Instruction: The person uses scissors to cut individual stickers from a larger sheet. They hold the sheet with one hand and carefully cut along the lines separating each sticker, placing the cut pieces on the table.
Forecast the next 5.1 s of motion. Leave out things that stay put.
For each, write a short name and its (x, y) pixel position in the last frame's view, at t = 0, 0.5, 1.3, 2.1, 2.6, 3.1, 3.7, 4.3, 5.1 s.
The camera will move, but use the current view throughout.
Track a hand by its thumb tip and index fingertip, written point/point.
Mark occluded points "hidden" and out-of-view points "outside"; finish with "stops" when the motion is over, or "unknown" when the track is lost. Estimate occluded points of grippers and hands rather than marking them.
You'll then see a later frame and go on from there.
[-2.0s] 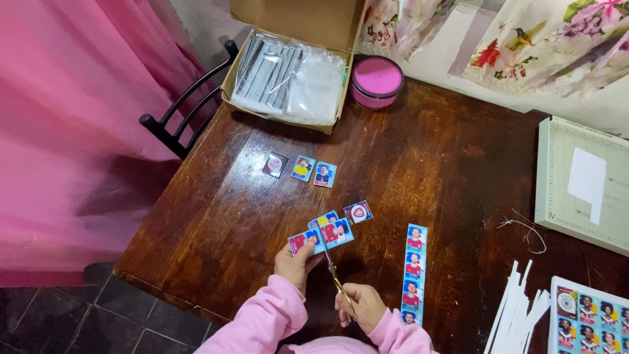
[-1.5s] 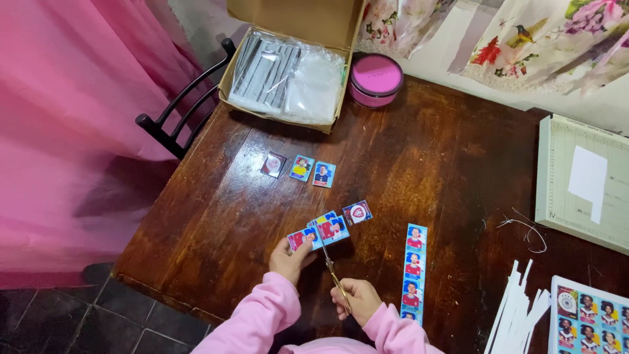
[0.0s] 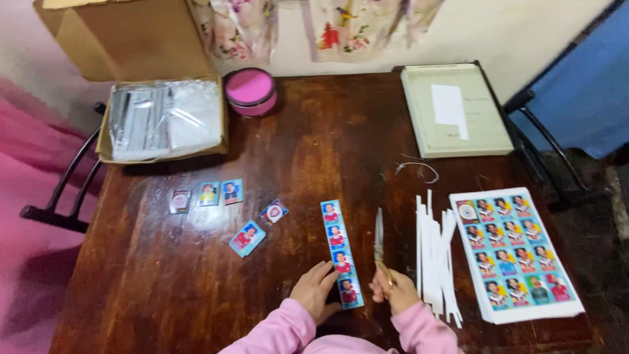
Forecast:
gold-handled scissors: (379, 259) (370, 259) (364, 218) (280, 286) (268, 269) (268, 264) (302, 201) (264, 161) (280, 268)
strip of four red-shirt player stickers: (340, 253) (351, 250) (280, 279) (209, 269) (218, 262) (219, 259) (239, 252) (251, 257) (237, 242)
left hand: (338, 303)/(337, 272) (340, 309)/(342, 277) (240, 320)/(225, 299) (223, 262)/(227, 254) (231, 255)/(240, 251) (232, 253)/(239, 251) (248, 250)/(251, 245) (235, 260)/(239, 242) (226, 238)/(212, 203)
right hand: (380, 271)/(376, 283) (374, 261)/(369, 274) (344, 250)/(348, 245) (289, 312)/(291, 320) (275, 282)/(278, 296) (275, 280)/(279, 292) (284, 232)/(286, 229) (269, 202)/(268, 199) (295, 303)/(280, 301)

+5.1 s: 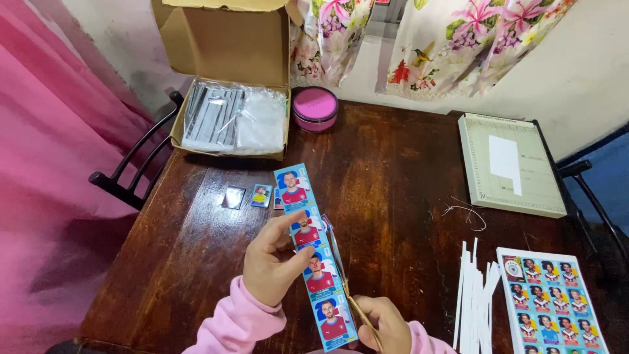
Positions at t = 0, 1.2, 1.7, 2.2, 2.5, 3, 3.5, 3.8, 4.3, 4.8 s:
gold-handled scissors: (347, 289) (348, 295) (348, 288) (348, 290) (349, 291) (349, 290) (349, 278) (348, 275) (352, 265) (460, 228)
strip of four red-shirt player stickers: (314, 256) (318, 263) (320, 264) (323, 268) (323, 266) (324, 266) (328, 273) (329, 272) (330, 272) (289, 264)
left hand: (309, 250)/(303, 213) (316, 263)/(308, 226) (319, 267)/(309, 224) (323, 269)/(315, 229) (322, 269)/(314, 228) (322, 270)/(314, 230) (327, 275)/(321, 233) (327, 273)/(321, 231) (328, 273)/(322, 232) (291, 269)/(284, 235)
right hand: (366, 330)/(339, 323) (354, 327)/(340, 321) (358, 328)/(340, 320) (355, 326)/(340, 318) (352, 325)/(343, 321) (349, 323)/(344, 319) (350, 321)/(342, 312) (347, 319)/(344, 312) (351, 309)/(347, 306) (461, 236)/(448, 246)

